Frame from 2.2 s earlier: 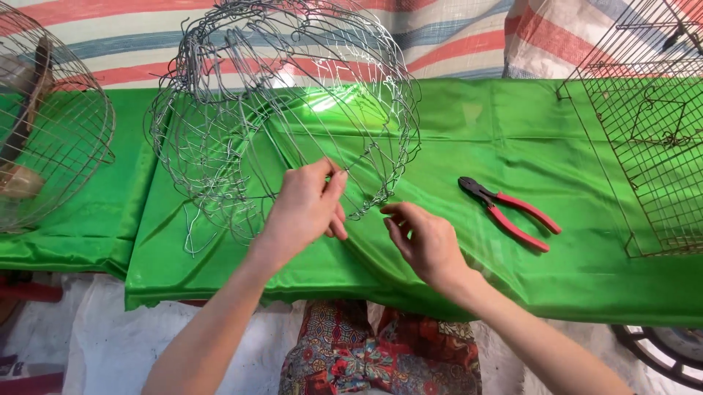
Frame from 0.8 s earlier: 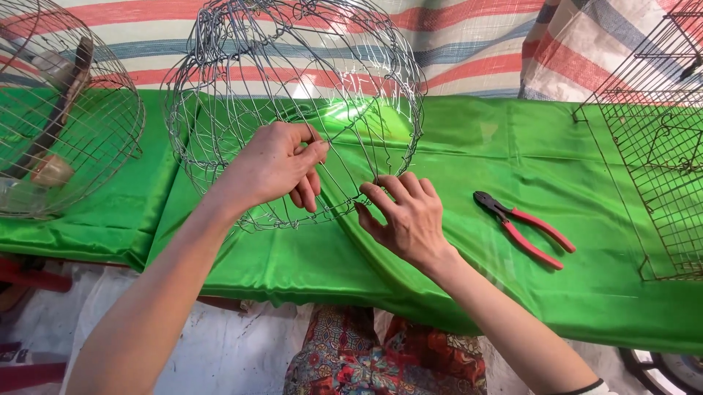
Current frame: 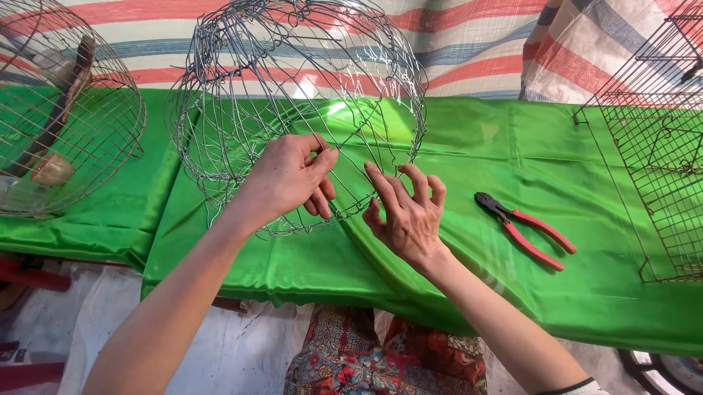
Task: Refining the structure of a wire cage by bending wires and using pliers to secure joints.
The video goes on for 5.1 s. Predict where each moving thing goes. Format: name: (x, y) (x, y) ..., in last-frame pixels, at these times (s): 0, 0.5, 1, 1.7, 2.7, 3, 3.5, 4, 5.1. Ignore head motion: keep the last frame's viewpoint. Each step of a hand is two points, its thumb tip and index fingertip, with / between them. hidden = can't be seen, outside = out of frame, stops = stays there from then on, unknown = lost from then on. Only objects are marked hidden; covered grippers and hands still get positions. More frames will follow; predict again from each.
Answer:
round silver wire cage frame: (300, 114) (301, 121) (308, 134) (308, 134) (306, 137) (302, 137) (301, 136) (300, 135) (288, 122)
left hand: (332, 156)/(340, 176) (342, 182)/(346, 201) (345, 216)/(348, 228) (346, 220)/(350, 231) (350, 219)/(353, 233) (349, 221)/(353, 233) (349, 222)/(351, 234) (347, 220)/(348, 231) (290, 191)/(291, 206)
right hand: (381, 200)/(368, 168) (379, 222)/(368, 191) (393, 238)/(392, 230) (381, 227)/(382, 216) (372, 231)/(372, 229) (371, 229)/(381, 221) (464, 227)/(475, 207) (523, 249)/(543, 230) (528, 236)/(544, 234)

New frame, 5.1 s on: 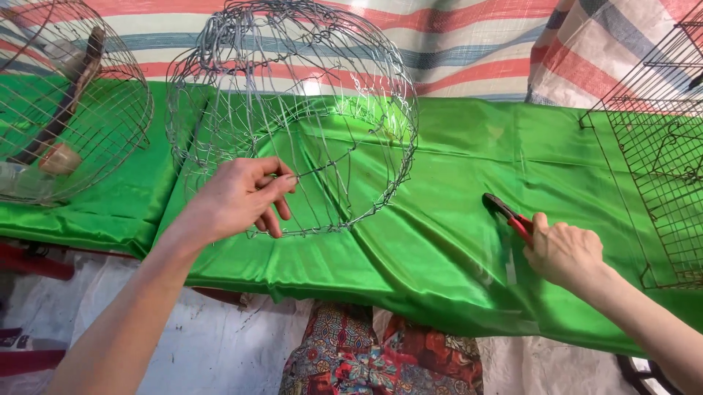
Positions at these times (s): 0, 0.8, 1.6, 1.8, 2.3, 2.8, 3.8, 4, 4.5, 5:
round silver wire cage frame: (293, 115) (293, 125) (284, 113) (280, 111) (282, 110) (281, 117) (291, 134) (296, 127) (307, 121) (299, 118)
left hand: (293, 183)/(294, 198) (258, 198)/(260, 206) (256, 175)/(263, 185) (254, 175)/(261, 184) (262, 174)/(269, 184) (267, 190)/(273, 199) (292, 222)/(299, 222) (292, 224)/(298, 224) (295, 225)/(298, 223) (274, 211)/(280, 210)
right hand: (529, 237)/(545, 236) (361, 224)/(355, 205) (332, 208)/(335, 212) (342, 201)/(342, 205) (344, 203)/(350, 201) (348, 217)/(356, 203) (361, 235)/(382, 202) (359, 237)/(378, 204) (390, 218)/(404, 196) (378, 211)/(389, 190)

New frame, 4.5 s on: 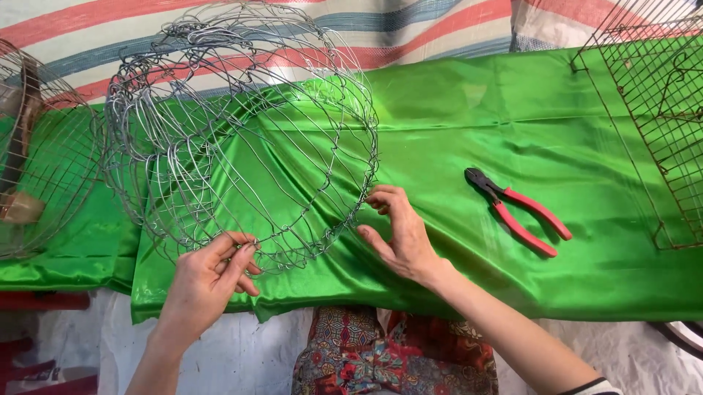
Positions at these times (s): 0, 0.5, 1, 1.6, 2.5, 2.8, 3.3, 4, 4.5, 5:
round silver wire cage frame: (242, 135) (230, 135) (218, 126) (233, 138) (234, 151) (203, 151) (167, 150) (163, 145) (181, 136) (166, 136)
left hand: (252, 254)/(259, 249) (224, 246)/(234, 240) (198, 222)/(210, 219) (238, 239)/(247, 233) (304, 281)/(307, 262) (267, 272)/(274, 264) (226, 272)/(233, 258) (243, 257)/(249, 245) (269, 241)/(281, 225) (257, 237)/(271, 225)
right hand: (360, 224)/(372, 197) (344, 220)/(352, 194) (333, 198)/(339, 179) (351, 207)/(351, 194) (348, 214)/(345, 205) (311, 215)/(314, 200) (267, 215)/(273, 202) (272, 210)/(279, 199) (287, 203)/(294, 193) (269, 202)/(280, 194)

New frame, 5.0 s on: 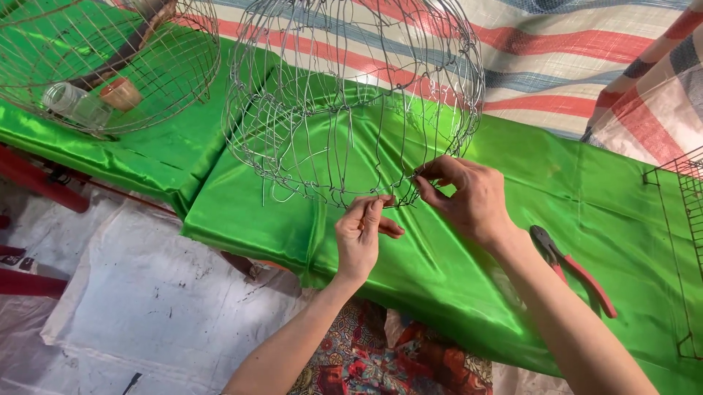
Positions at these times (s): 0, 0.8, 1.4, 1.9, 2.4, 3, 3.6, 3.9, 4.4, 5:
round silver wire cage frame: (353, 88) (359, 87) (361, 87) (358, 91) (358, 88) (363, 96) (365, 94) (367, 95) (368, 94) (366, 100)
left hand: (375, 204)/(390, 199) (377, 198)/(393, 195) (383, 204)/(393, 208) (372, 210)/(387, 210) (345, 215)/(350, 199) (360, 203)/(376, 202) (362, 198)/(377, 190) (361, 202)/(370, 192) (363, 199)/(369, 189) (364, 209)/(374, 201)
right hand: (412, 179)/(423, 176) (427, 176)/(427, 145) (390, 195)/(379, 188) (380, 192)/(374, 200) (381, 188)/(373, 193) (382, 197)/(374, 202) (382, 199)/(375, 202) (380, 200)/(378, 202) (380, 201)/(380, 198) (412, 218)/(408, 207)

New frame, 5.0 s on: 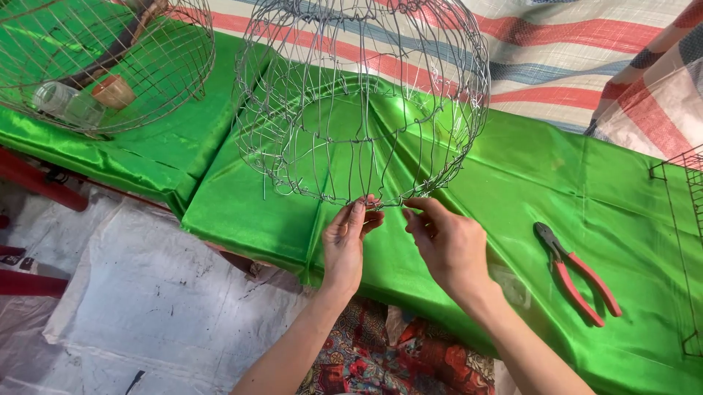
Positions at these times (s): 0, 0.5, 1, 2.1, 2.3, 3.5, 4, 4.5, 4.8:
round silver wire cage frame: (361, 93) (376, 109) (377, 111) (378, 112) (379, 112) (375, 112) (377, 113) (373, 117) (375, 120)
left hand: (361, 205)/(371, 197) (388, 231)/(398, 223) (394, 233)/(402, 222) (392, 235)/(402, 226) (393, 236)/(402, 227) (393, 239)/(399, 230) stops
right hand: (409, 214)/(406, 203) (412, 209)/(413, 207) (400, 217)/(399, 216) (424, 210)/(426, 198) (423, 208)/(428, 201) (416, 202)/(413, 200) (428, 203)/(421, 196) (416, 227)/(416, 215) (407, 216)/(413, 215)

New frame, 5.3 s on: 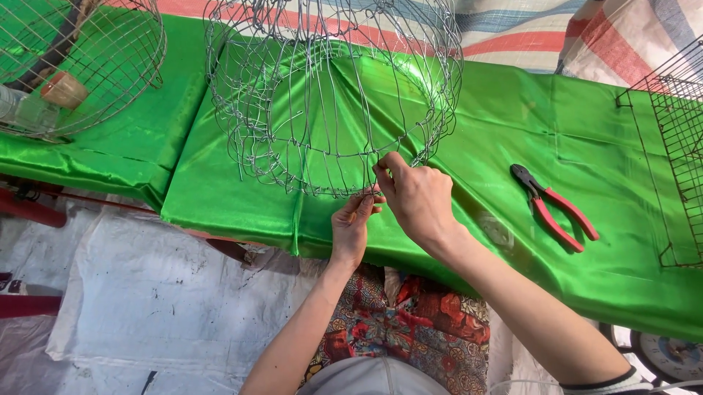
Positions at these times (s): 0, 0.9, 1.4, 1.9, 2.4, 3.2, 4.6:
round silver wire cage frame: (333, 77) (334, 76) (335, 79) (334, 79) (335, 81) (340, 74) (339, 61)
left hand: (371, 200)/(374, 189) (373, 200)/(377, 192) (373, 203)/(371, 198) (370, 205)/(369, 198) (372, 204)/(371, 199) (362, 158)/(366, 146) (366, 152)/(379, 152)
right hand: (380, 171)/(386, 168) (380, 175)/(385, 166) (377, 192)/(377, 185) (379, 192)/(380, 188) (380, 193)/(379, 188) (376, 179)/(373, 167) (401, 161)/(390, 146)

